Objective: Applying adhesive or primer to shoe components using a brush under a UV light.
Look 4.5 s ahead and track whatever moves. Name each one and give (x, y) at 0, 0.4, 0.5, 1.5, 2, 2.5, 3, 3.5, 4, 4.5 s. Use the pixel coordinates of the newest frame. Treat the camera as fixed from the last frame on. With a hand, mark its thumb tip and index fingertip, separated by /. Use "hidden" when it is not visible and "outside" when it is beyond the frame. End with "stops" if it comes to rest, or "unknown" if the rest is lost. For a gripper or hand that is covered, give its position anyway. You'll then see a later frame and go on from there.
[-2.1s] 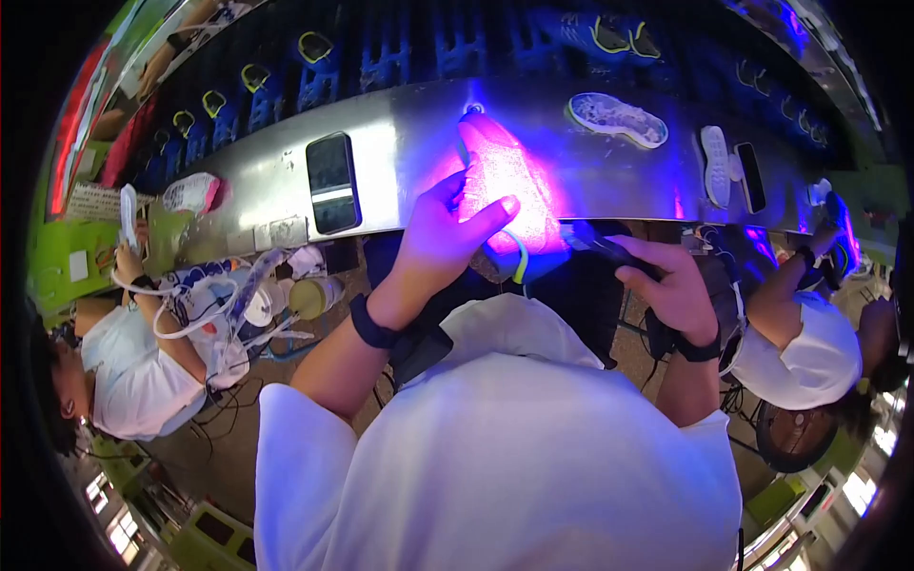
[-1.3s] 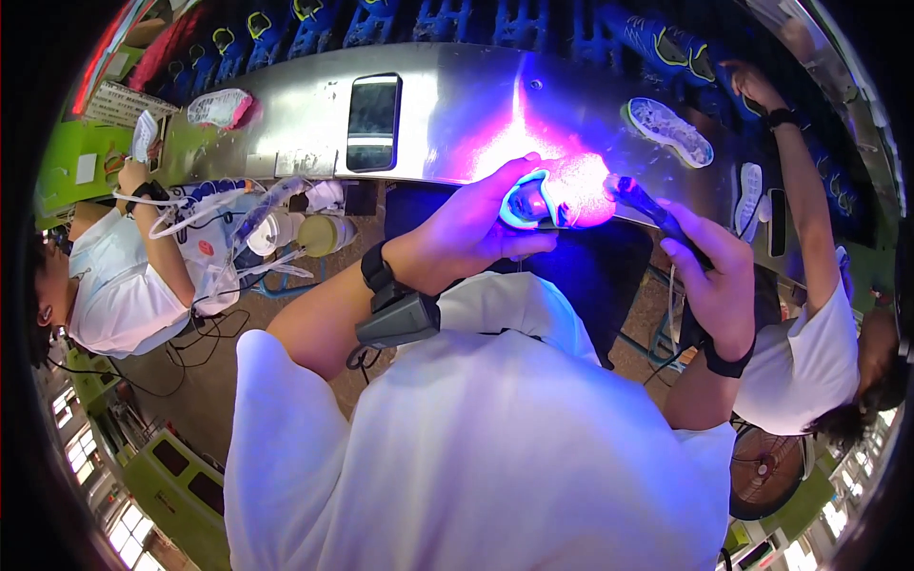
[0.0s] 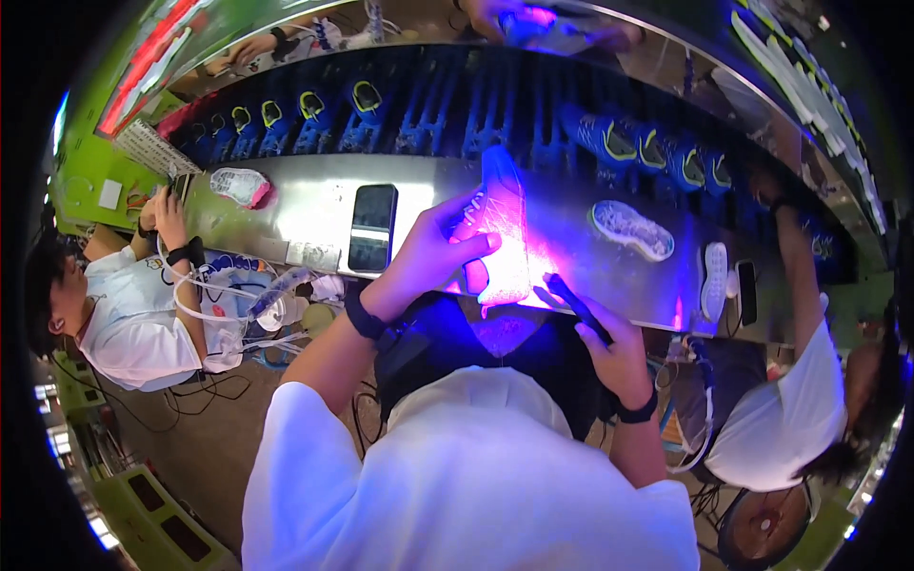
black-handled brush: (574, 303) (664, 307) (662, 306) (646, 263) (648, 262) (650, 263) (641, 260) (651, 264) (642, 274) (612, 294)
blue shoe upper with yellow trim: (496, 231) (442, 98) (428, 99) hidden hidden (386, 114) stops
blue shoe upper with yellow trim: (607, 138) (607, 138) (607, 138) (603, 132) (537, 96) (496, 116) (474, 113) (455, 111) stops
blue shoe upper with yellow trim: (650, 148) (650, 148) (650, 148) (650, 148) (650, 148) (650, 148) (639, 153) (566, 218) (508, 234) (537, 337)
left hand: (500, 241)/(490, 192) (463, 89)/(436, 91) (446, 89)/(424, 86) (559, 132)/(585, 112) (500, 82)/(531, 73) (495, 101)/(521, 84) (597, 147)/(622, 138) (508, 217)/(546, 219) (514, 212)/(500, 208) (511, 326)/(536, 310)
right hand: (580, 334)/(580, 301) (651, 330)/(661, 307) (649, 329)/(659, 306) (637, 287)/(643, 267) (636, 288)/(644, 266) (639, 289)/(647, 269) (628, 286)/(636, 267) (641, 284)/(646, 266) (639, 299)/(647, 276) (615, 322)/(624, 283)

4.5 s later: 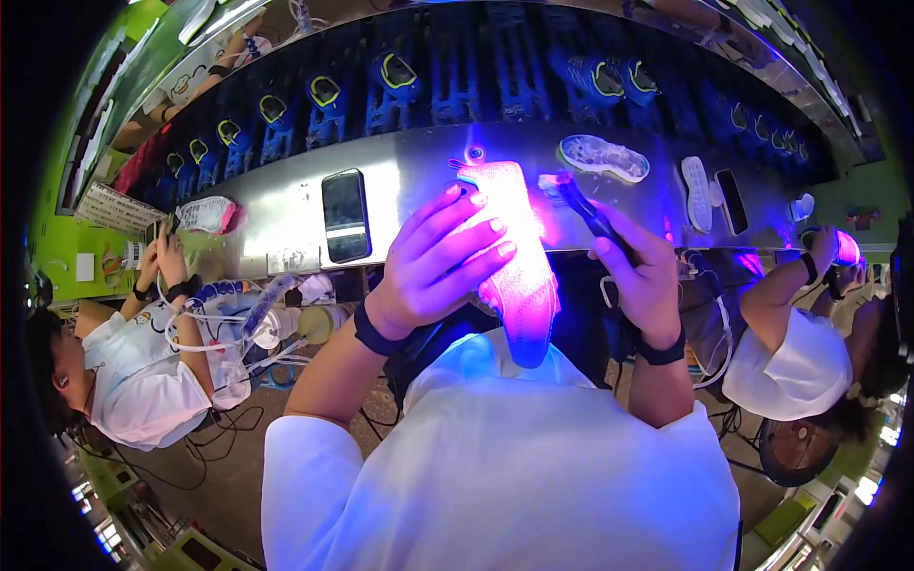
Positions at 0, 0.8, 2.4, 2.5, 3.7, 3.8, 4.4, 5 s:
black-handled brush: (588, 213) (614, 261) (596, 239) (595, 235) (570, 262) (569, 246) (611, 278) (598, 254)
blue shoe upper with yellow trim: (514, 257) (575, 244) (522, 239) (524, 236) (500, 245) (504, 244) (526, 236) (499, 235)
left hand: (492, 266)/(512, 241) (536, 251)/(564, 237) (509, 287)/(505, 224) (515, 290)/(510, 228) (501, 260)/(499, 245) (504, 260)/(501, 243) (529, 244)/(520, 227) (490, 221)/(503, 226)
right hand: (599, 240)/(598, 199) (621, 288)/(615, 254) (606, 267)/(599, 233) (605, 266)/(598, 231) (584, 284)/(571, 256) (582, 270)/(570, 243) (622, 300)/(612, 272) (621, 280)/(611, 247)

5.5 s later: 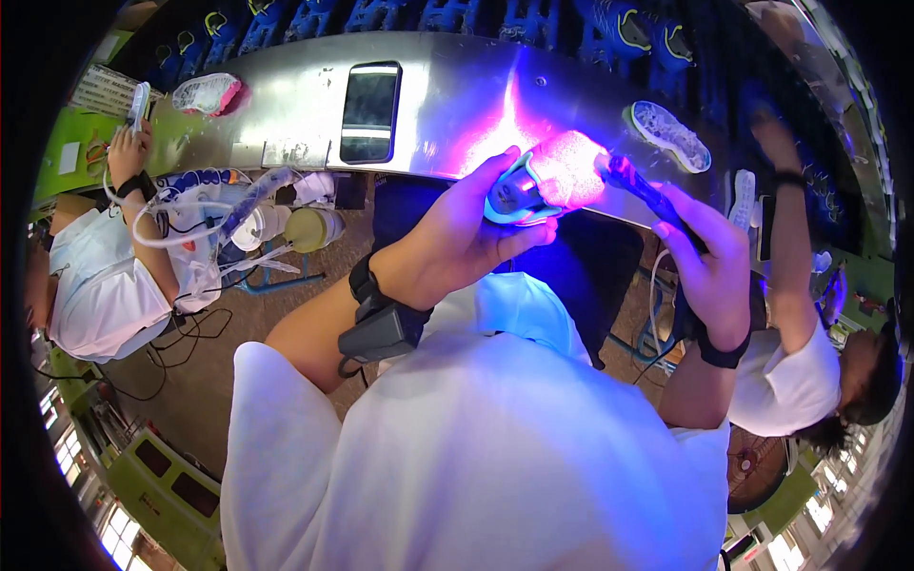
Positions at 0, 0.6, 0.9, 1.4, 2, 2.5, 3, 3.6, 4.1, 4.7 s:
black-handled brush: (646, 193) (630, 223) (648, 200) (710, 198) (658, 186) (688, 206) (688, 212) (679, 145) (675, 142) (674, 137)
blue shoe upper with yellow trim: (547, 178) (577, 194) (627, 209) (667, 188) (620, 136) outside outside stops
left hand: (510, 150)/(544, 176) (520, 177)/(579, 231) (553, 159)/(589, 171) (611, 236)/(591, 139) (585, 181)/(565, 127) outside (505, 16)/outside (492, 136)/(483, 66) (499, 146)/(491, 82) (511, 144)/(488, 76)
right hand: (660, 230)/(661, 186) (633, 245)/(636, 208) (647, 225)/(652, 189) (701, 229)/(720, 185) (663, 213)/(665, 174) (679, 235)/(688, 208) (669, 222)/(677, 204) (651, 181)/(663, 148) (638, 204)/(664, 159) (662, 157)/(660, 150)

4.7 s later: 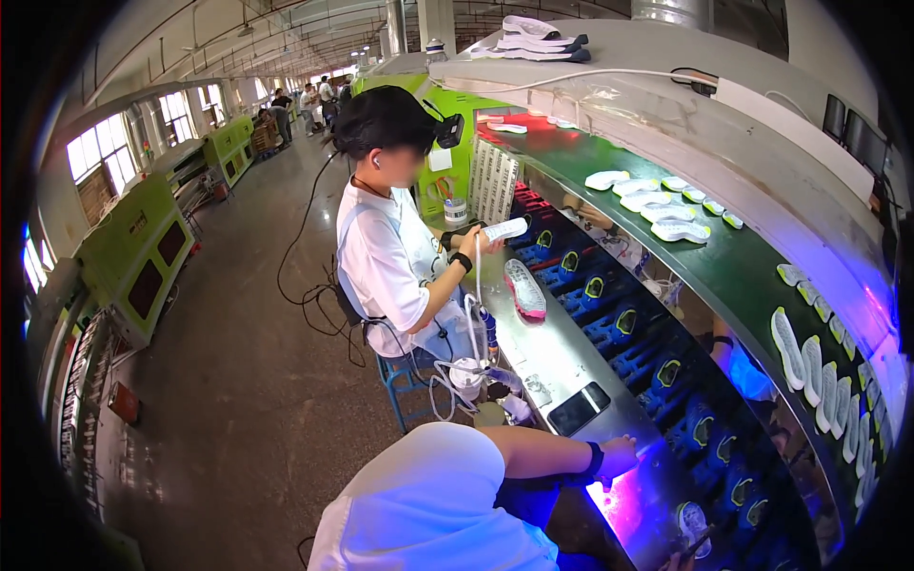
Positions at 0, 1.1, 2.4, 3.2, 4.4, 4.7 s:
black-handled brush: (695, 545) (698, 549) (682, 553) (680, 558) (680, 570) (680, 548)
blue shoe upper with yellow trim: (698, 431) (698, 431) (698, 431) (683, 412) (689, 404) (689, 404)
blue shoe upper with yellow trim: (723, 450) (723, 450) (723, 450) (723, 450) (681, 452) (651, 513)
left hand: (614, 494)/(638, 452) (607, 502)/(638, 456) (605, 479)/(618, 459) (694, 408)/(685, 400) (681, 464)/(687, 445) (639, 507)/(670, 495)
right hand: (679, 553)/(681, 550) (680, 559)/(682, 557) (666, 561)/(680, 553) (661, 568)/(675, 560) outside (669, 560)/(687, 549)

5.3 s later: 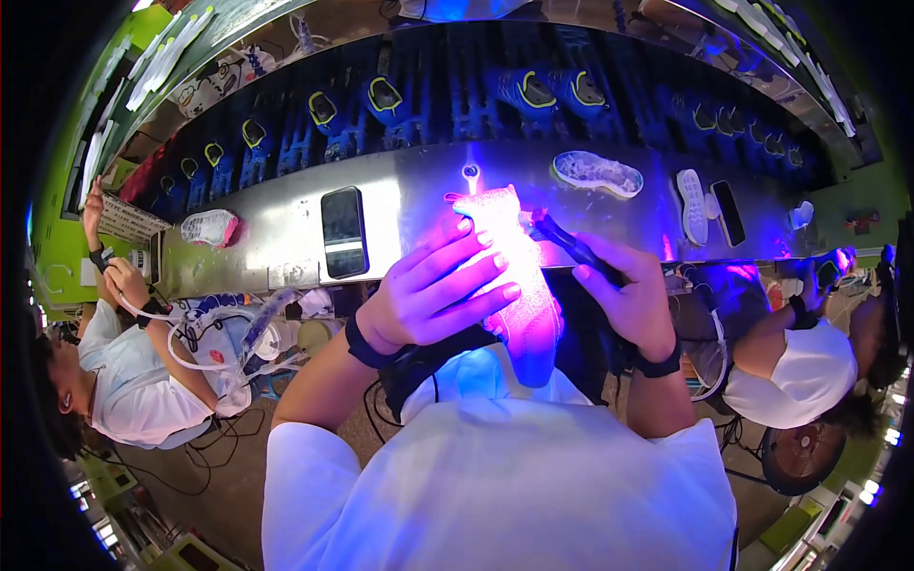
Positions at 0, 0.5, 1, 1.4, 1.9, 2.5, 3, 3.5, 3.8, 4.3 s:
black-handled brush: (574, 247) (609, 291) (610, 276) (593, 279) (596, 277) (605, 254) (591, 235) (572, 274) (573, 259) (609, 285)
blue shoe upper with yellow trim: (514, 278) (545, 263) (538, 248) (521, 246) (508, 248) (529, 253) (528, 258) (510, 261) (518, 257) (530, 239)
left hand: (492, 295)/(519, 287) (514, 279)/(545, 267) (505, 262)/(535, 237) (482, 267)/(513, 223) (471, 273)/(491, 222) (516, 303)/(518, 241) (529, 299)/(512, 247) (509, 277)/(501, 263) (517, 271)/(513, 253) (527, 233)/(523, 232)
right hand: (583, 266)/(581, 228) (614, 313)/(605, 282) (620, 296)/(610, 267) (599, 302)/(589, 275) (600, 300)/(597, 266) (610, 275)/(607, 244) (601, 260)/(592, 233) (582, 295)/(572, 267) (585, 284)/(579, 256) (619, 308)/(617, 276)

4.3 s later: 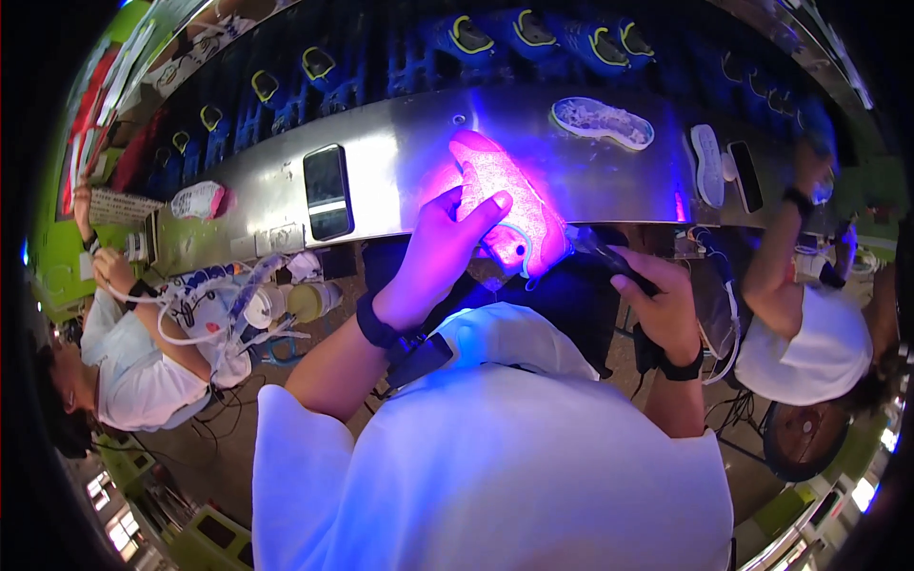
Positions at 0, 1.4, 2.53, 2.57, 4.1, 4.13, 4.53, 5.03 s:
black-handled brush: (607, 257) (560, 207) (604, 185) (602, 189) (635, 190) (638, 190) (648, 189) (631, 201)
blue shoe upper with yellow trim: (510, 204) (465, 224) (529, 211) (525, 208) (325, 67) stops
blue shoe upper with yellow trim: (464, 36) (464, 36) (464, 36) (464, 36) (403, 46) (402, 44) (384, 46) (384, 46)
blue shoe upper with yellow trim: (530, 30) (530, 30) (530, 30) (530, 30) (530, 30) (530, 30) (460, 30) (498, 18)
left hand: (505, 198)/(505, 194) (445, 219)/(504, 258) (523, 263)/(514, 191) (521, 258)/(514, 191) (413, 28)/(397, 35) (413, 26)/(396, 33) (438, 14)/(433, 7) (434, 76)/(428, 67)
right hand: (617, 284)/(616, 247) (588, 231)/(568, 189) (619, 219)/(620, 173) (618, 220)/(618, 175) (631, 219)/(633, 197) (635, 219)/(637, 198) (644, 217)/(651, 190) (630, 225)/(635, 197)

